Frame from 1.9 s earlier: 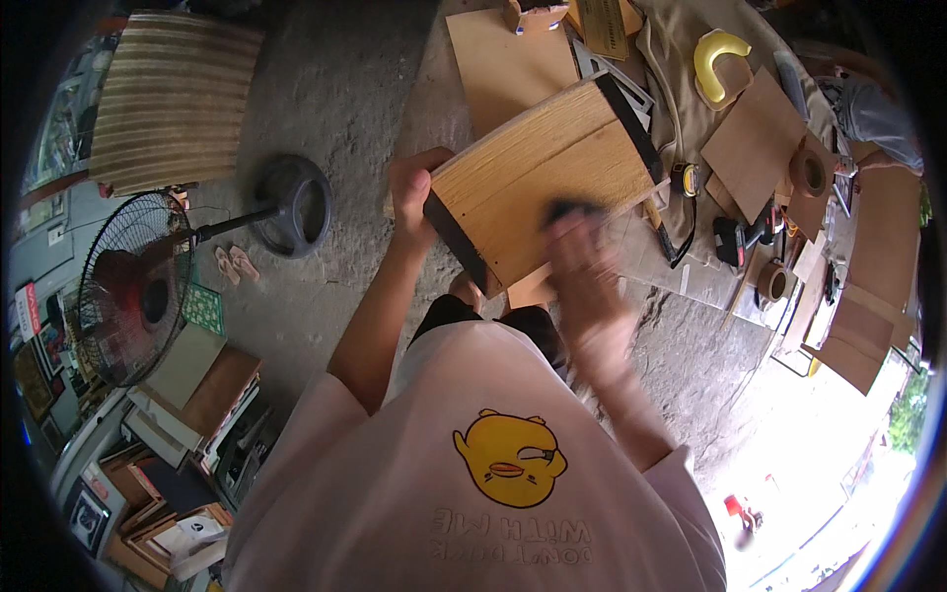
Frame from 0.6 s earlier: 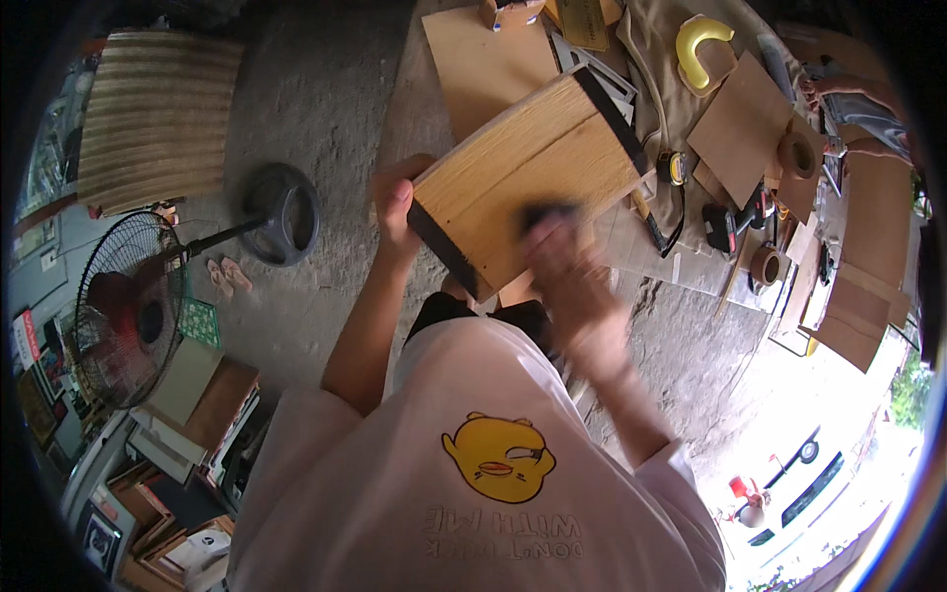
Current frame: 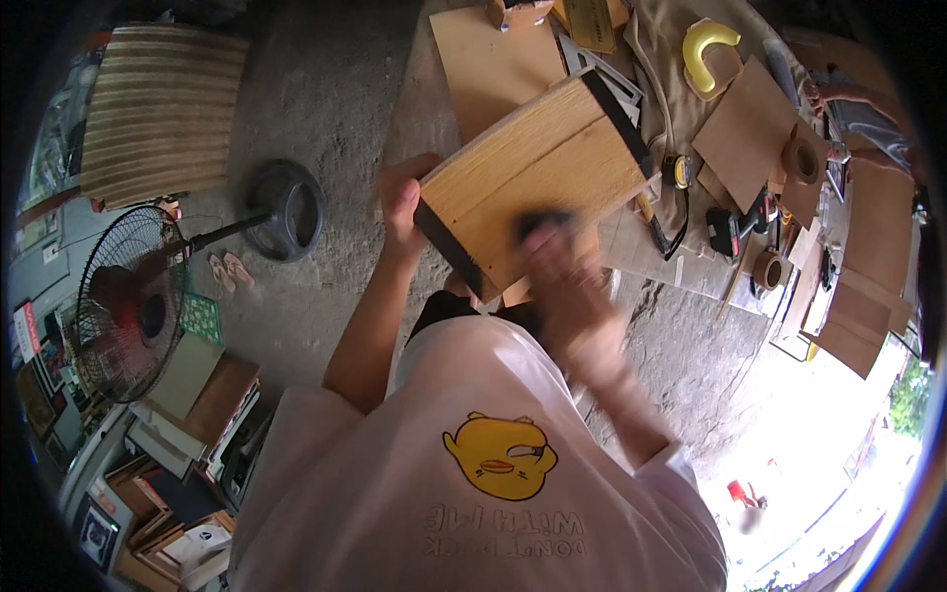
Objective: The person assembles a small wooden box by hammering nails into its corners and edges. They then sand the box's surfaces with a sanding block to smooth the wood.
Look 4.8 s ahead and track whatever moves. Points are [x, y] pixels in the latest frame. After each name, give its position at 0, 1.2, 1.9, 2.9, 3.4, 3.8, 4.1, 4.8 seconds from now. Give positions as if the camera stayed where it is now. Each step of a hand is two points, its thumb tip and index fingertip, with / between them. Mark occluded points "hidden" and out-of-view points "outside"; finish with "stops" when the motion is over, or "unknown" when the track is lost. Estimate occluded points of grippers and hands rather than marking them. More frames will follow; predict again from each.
black sanding block: [546, 240] [503, 262] [646, 176] [524, 261] [651, 183] [539, 250] [547, 241] [494, 261]
right hand: [554, 290]/[534, 253] [525, 304]/[509, 258] [602, 239]/[592, 191] [524, 310]/[506, 270] [588, 254]/[594, 211] [530, 297]/[512, 255] [532, 290]/[512, 250] [543, 292]/[519, 245]

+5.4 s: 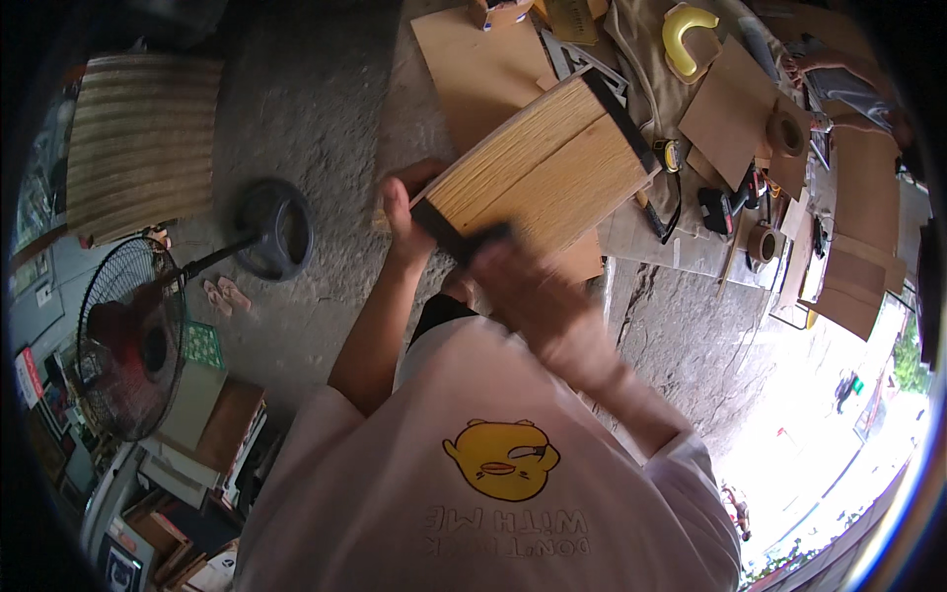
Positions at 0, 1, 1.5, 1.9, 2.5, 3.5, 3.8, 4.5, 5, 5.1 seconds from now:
wooden box with dark end edges: [533, 172] [549, 178] [540, 174] [543, 183] [540, 189] [581, 165] [568, 177] [574, 190] [579, 180] [578, 194]
black sanding block: [493, 252] [490, 236] [501, 175] [562, 77] [551, 89] [539, 204] [568, 112] [593, 90] [519, 203] [606, 81]
left hand: [385, 185]/[463, 181] [466, 190]/[460, 170] [464, 196]/[457, 179] [466, 193]/[464, 178] [482, 204]/[461, 182] [535, 248]/[509, 234] [527, 237]/[500, 224] [481, 213]/[497, 205] [508, 228]/[501, 209] [509, 226]/[505, 205]
right hand: [558, 264]/[533, 221] [499, 289]/[464, 248] [530, 201]/[498, 160] [528, 166]/[505, 119] [527, 163]/[506, 113] [531, 251]/[511, 196] [565, 156]/[548, 110] [601, 135]/[573, 88] [533, 246]/[499, 206] [592, 148]/[572, 102]

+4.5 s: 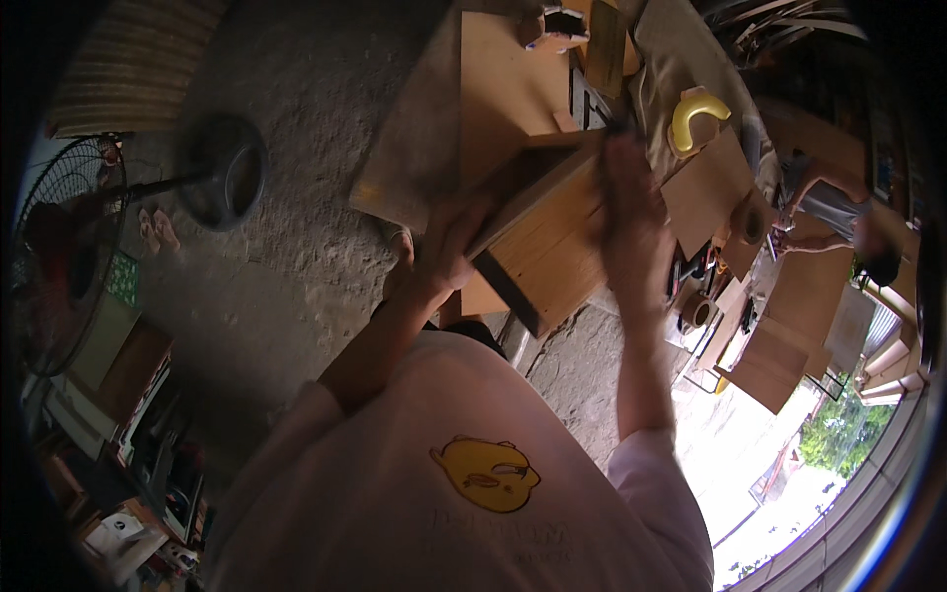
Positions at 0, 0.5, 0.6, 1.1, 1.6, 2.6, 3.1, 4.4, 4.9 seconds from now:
black sanding block: [621, 148] [526, 226] [637, 144] [485, 255] [489, 243] [598, 198] [516, 271] [533, 312] [520, 293]
left hand: [467, 221]/[480, 217] [482, 242]/[480, 222] [486, 240]/[488, 219] [476, 232]/[478, 210] [476, 232]/[477, 216] [472, 224]/[469, 213] [465, 222]/[472, 215] [472, 224]/[472, 209] [462, 212]/[480, 219]
right hand: [611, 187]/[607, 141] [524, 268]/[508, 224] [601, 196]/[600, 152] [526, 273]/[500, 235] [508, 271]/[494, 229] [581, 230]/[578, 192] [526, 310]/[511, 269] [531, 349]/[514, 310] [512, 340]/[493, 297]

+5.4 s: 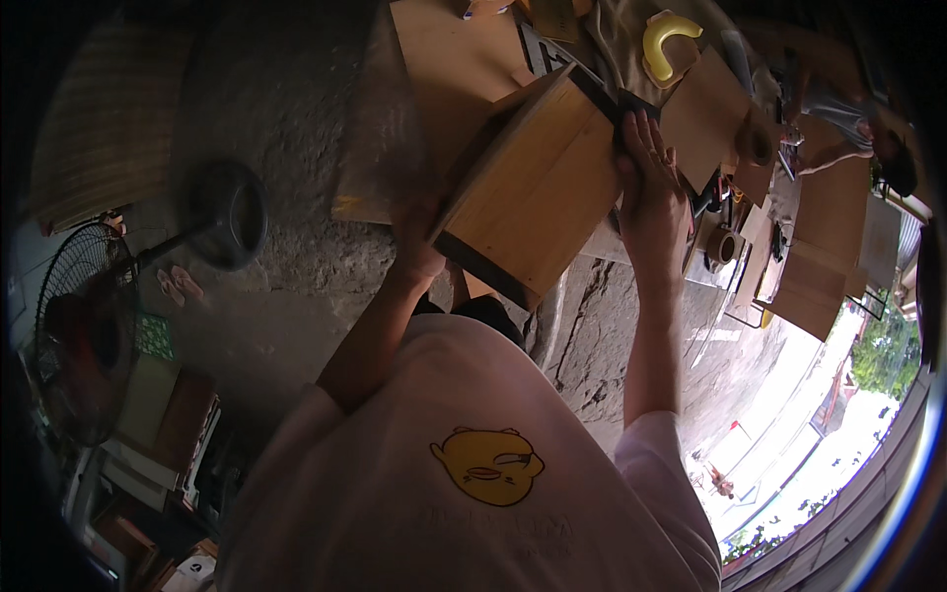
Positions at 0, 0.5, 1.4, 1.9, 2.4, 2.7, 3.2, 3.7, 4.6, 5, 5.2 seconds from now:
wooden box with dark end edges: [533, 184] [527, 182] [530, 184] [528, 181] [530, 180] [529, 178] [521, 186] [521, 176] [518, 189] [515, 174] [492, 138]
black sanding block: [638, 130] [538, 189] [555, 226] [650, 142] [530, 250] [484, 264] [594, 93] [497, 151] [591, 74] [646, 74] [684, 138]
left hand: [438, 199]/[457, 195] [446, 203]/[451, 198] [447, 206]/[448, 200] [441, 208]/[443, 193] [438, 204]/[448, 198] [413, 197]/[446, 202] [435, 205]/[449, 201] [433, 202]/[441, 200] [439, 204]/[450, 200] [437, 171]/[443, 166] [389, 78]/[408, 70]
right hand: [617, 179]/[608, 133] [548, 221]/[536, 178] [571, 258]/[556, 214] [623, 193]/[625, 150] [540, 283]/[520, 243] [492, 314]/[466, 280] [572, 156]/[562, 103] [513, 190]/[498, 135] [574, 107]/[582, 53] [641, 84]/[635, 56] [688, 150]/[685, 113]

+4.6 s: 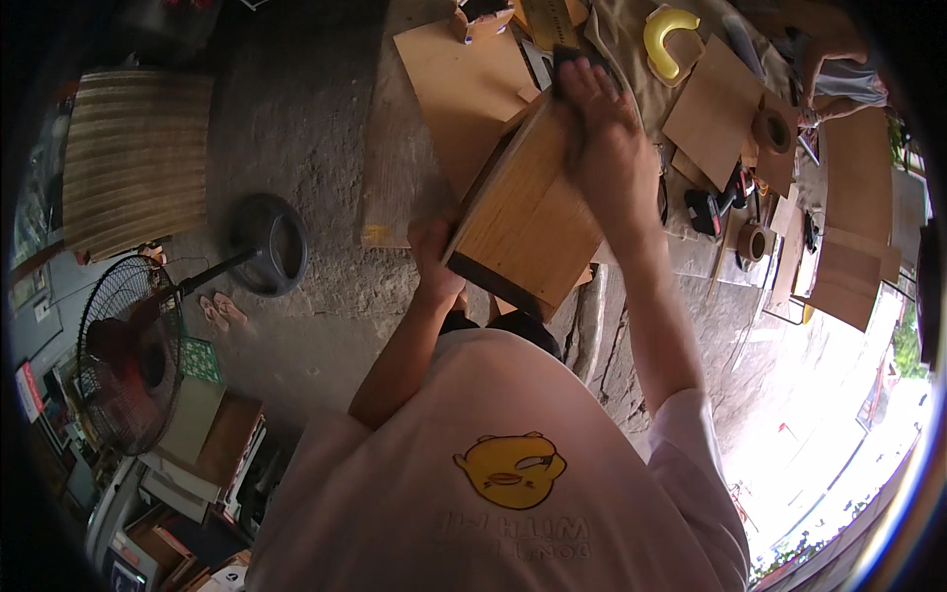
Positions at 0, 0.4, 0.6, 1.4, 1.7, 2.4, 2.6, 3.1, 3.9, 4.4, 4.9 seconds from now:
wooden box with dark end edges: [533, 204] [529, 190] [503, 157] [494, 147] [497, 146] [495, 149] [494, 151] [500, 148] [495, 145] [496, 149] [491, 140]
black sanding block: [582, 83] [635, 74] [682, 134] [588, 109] [599, 93] [601, 99] [598, 209] [603, 102] [590, 101] [599, 206] [636, 263]
left hand: [458, 225]/[470, 220] [454, 194]/[461, 188] [398, 110]/[416, 100] [519, 108]/[506, 59] [527, 106]/[514, 56] [527, 111]/[515, 62] [520, 112]/[509, 63] [527, 110]/[515, 61] [526, 111]/[521, 59] [525, 113]/[520, 61] [529, 107]/[494, 77]
right hand: [571, 118]/[569, 63] [630, 85]/[622, 58] [688, 145]/[681, 108] [573, 156]/[576, 108] [572, 143]/[581, 99] [584, 151]/[588, 102] [581, 230]/[581, 186] [585, 144]/[588, 99] [576, 151]/[581, 106] [574, 225]/[584, 181] [632, 291]/[637, 256]

